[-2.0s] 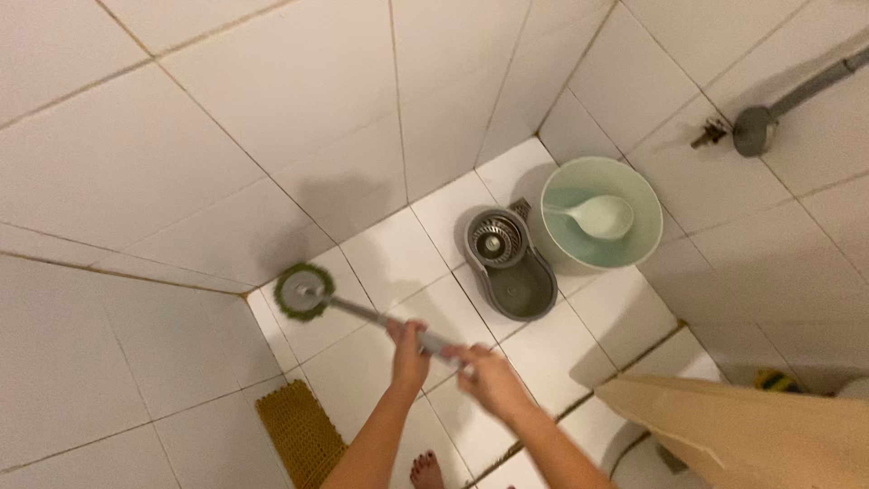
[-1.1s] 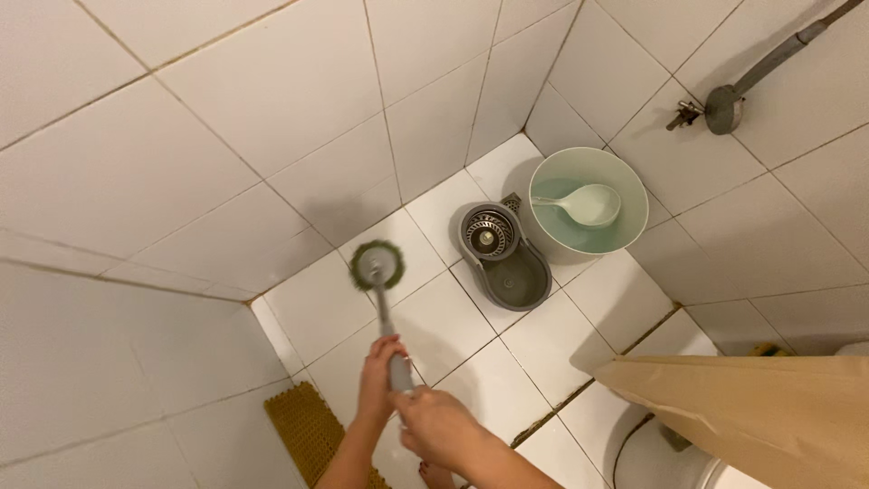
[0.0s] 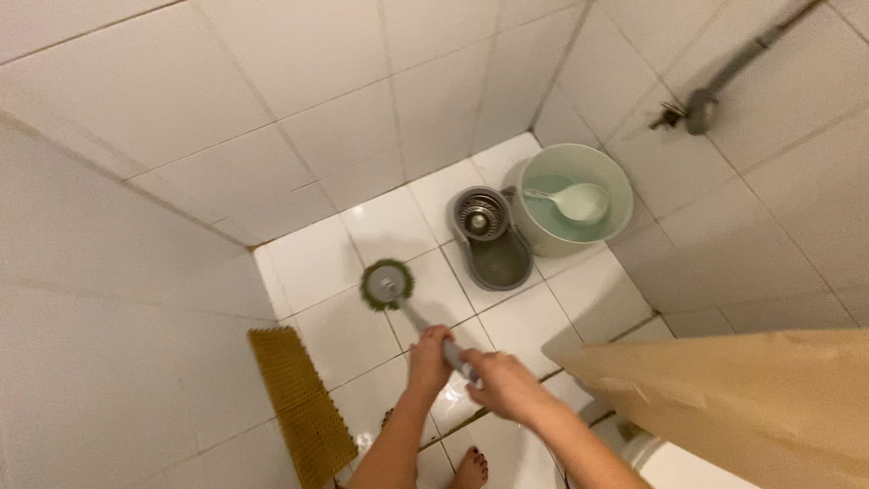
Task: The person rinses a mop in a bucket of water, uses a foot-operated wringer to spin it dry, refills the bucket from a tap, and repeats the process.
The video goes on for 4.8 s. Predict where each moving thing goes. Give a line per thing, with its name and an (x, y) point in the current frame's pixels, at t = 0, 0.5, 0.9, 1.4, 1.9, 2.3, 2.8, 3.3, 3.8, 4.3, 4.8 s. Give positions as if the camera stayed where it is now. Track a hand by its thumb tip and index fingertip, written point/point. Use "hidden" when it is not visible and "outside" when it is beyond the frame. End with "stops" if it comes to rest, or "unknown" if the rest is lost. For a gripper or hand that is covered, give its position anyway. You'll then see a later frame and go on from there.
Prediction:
grey spin mop with green head: (415, 319) (397, 344) (462, 344) (367, 443) (506, 473) outside outside outside outside outside outside
left hand: (452, 355)/(449, 340) (461, 358)/(464, 357) (504, 375)/(500, 360) (423, 440)/(409, 427) (545, 466)/(540, 460) outside outside (636, 487)/(640, 488) outside outside outside
right hand: (473, 387)/(464, 357) (506, 413)/(490, 379) (514, 422)/(498, 385) outside/(407, 478) outside outside outside outside outside outside outside

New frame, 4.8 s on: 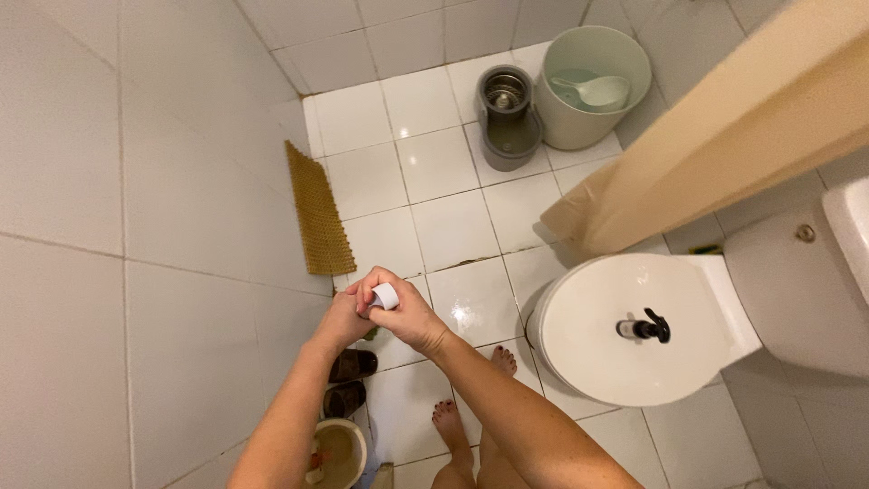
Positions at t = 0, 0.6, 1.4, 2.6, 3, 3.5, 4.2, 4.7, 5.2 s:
grey spin mop with green head: (380, 299) (511, 323) (521, 383) (565, 455) outside outside outside outside outside
left hand: (382, 318)/(378, 298) (521, 322)/(527, 311) (511, 385)/(512, 361) (559, 445)/(553, 430) (538, 478)/(534, 462) outside outside outside outside
right hand: (371, 313)/(371, 301) (516, 334)/(528, 320) (564, 389)/(569, 390) outside outside outside outside outside outside

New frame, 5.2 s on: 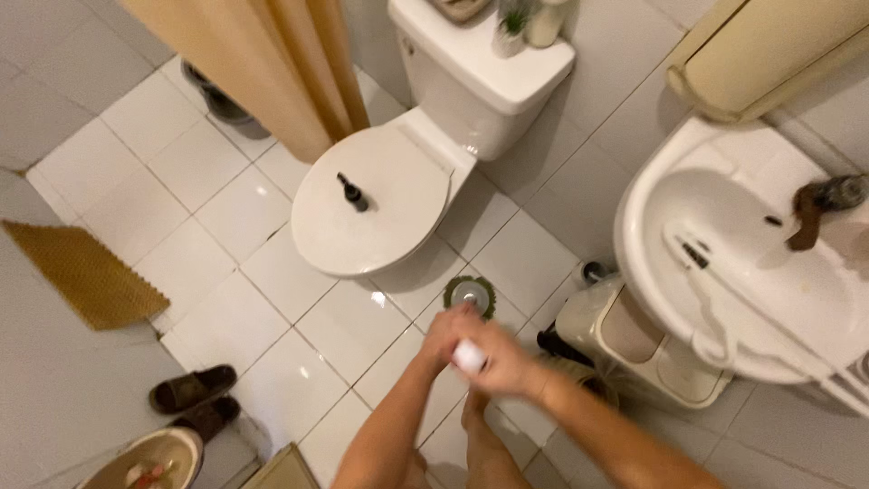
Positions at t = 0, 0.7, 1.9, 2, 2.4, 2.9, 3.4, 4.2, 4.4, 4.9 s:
grey spin mop with green head: (468, 326) (485, 283) (539, 256) (555, 260) (546, 252) (513, 216) (562, 247) (466, 311) (460, 324) (524, 326)
left hand: (480, 341)/(480, 323) (487, 289)/(487, 290) (534, 278)/(539, 272) (551, 298)/(556, 280) (534, 289)/(533, 275) (504, 241)/(512, 232) (553, 289)/(553, 274) (448, 343)/(458, 320) (453, 359)/(457, 336) (512, 369)/(523, 353)
right hand: (454, 368)/(446, 351) (502, 328)/(500, 320) (538, 313)/(540, 309) (556, 325)/(558, 315) (521, 309)/(519, 293) (534, 282)/(530, 269) (559, 306)/(563, 299) (426, 405)/(423, 384) (424, 432)/(438, 425) (529, 448)/(531, 430)

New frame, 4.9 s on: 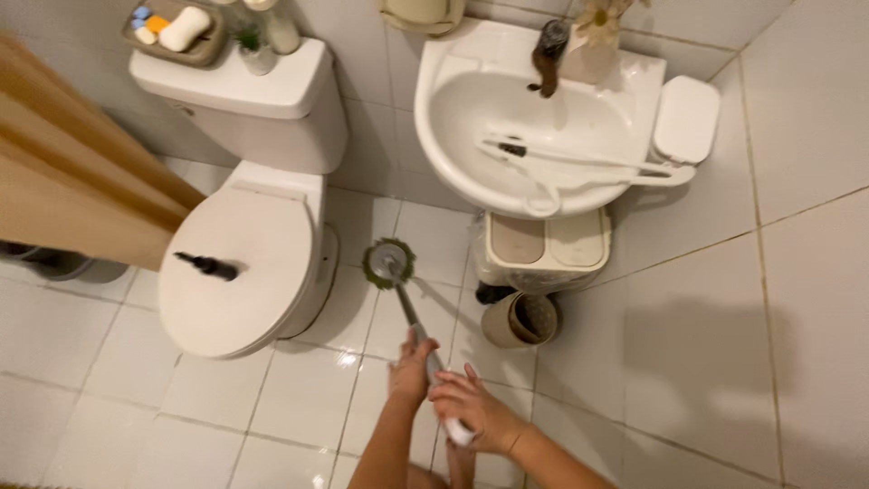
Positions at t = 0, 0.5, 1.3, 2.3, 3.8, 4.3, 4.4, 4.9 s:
grey spin mop with green head: (414, 326) (388, 333) (406, 342) (510, 415) (555, 434) (456, 300) (431, 283) (356, 281)
left hand: (429, 368)/(435, 348) (402, 367)/(398, 353) (429, 352)/(433, 344) (503, 435)/(517, 421) (546, 439)/(548, 440) (452, 315)/(453, 314) (425, 301)/(430, 293) (371, 305)/(374, 294)
right hand: (447, 434)/(439, 417) (388, 429)/(370, 408) (404, 361)/(398, 349) (533, 424)/(532, 433) (545, 430)/(554, 432) (425, 287)/(433, 285) (405, 275)/(413, 275) (319, 286)/(324, 285)

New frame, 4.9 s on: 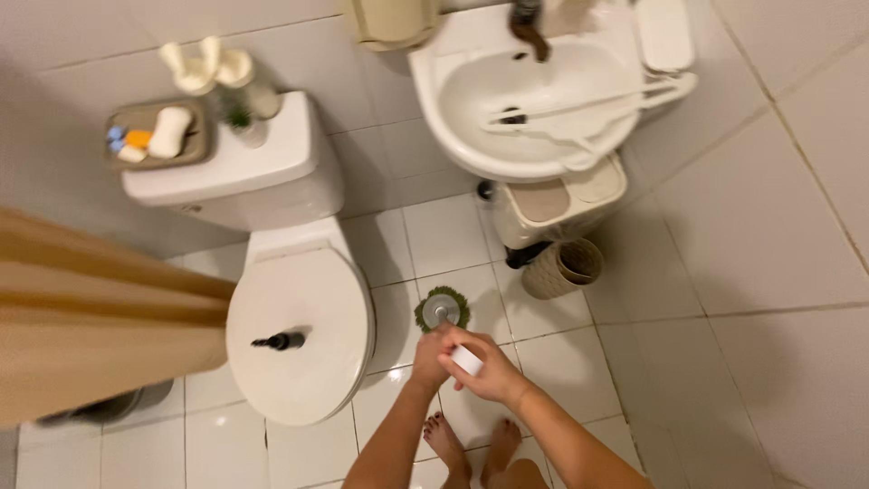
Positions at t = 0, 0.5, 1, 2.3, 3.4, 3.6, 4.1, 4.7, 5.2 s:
grey spin mop with green head: (452, 337) (416, 433) outside outside outside outside outside outside outside
left hand: (465, 350)/(460, 339) (432, 431)/(423, 419) outside outside outside outside outside outside outside
right hand: (440, 361)/(444, 357) (390, 473)/(392, 468) outside outside outside outside outside outside outside

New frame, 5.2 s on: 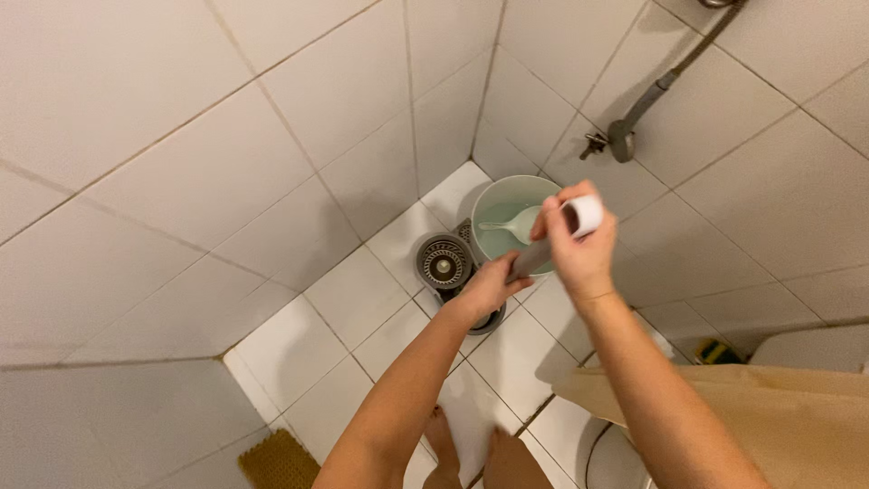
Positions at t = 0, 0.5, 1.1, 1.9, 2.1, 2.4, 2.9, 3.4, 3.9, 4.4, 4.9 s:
grey spin mop with green head: (530, 258) (525, 246) (519, 255) (497, 274) (517, 243) (502, 262) (487, 282) (508, 252) (491, 279) (507, 256) (489, 281)
left hand: (535, 281)/(525, 258) (526, 268)/(520, 238) (522, 277)/(516, 260) (506, 285)/(503, 273) (529, 252)/(522, 249) (517, 272)/(507, 271) (493, 307)/(490, 291) (536, 255)/(525, 256) (509, 297)/(505, 296) (530, 258)/(520, 245) (508, 300)/(505, 296)
right hand: (551, 201)/(557, 206) (533, 206)/(538, 209) (513, 233)/(521, 234) (486, 266)/(491, 264) (526, 213)/(515, 227) (518, 232)/(503, 249) (501, 275)/(491, 287) (532, 219)/(518, 220) (512, 276)/(503, 281) (528, 225)/(518, 231) (513, 275)/(506, 281)

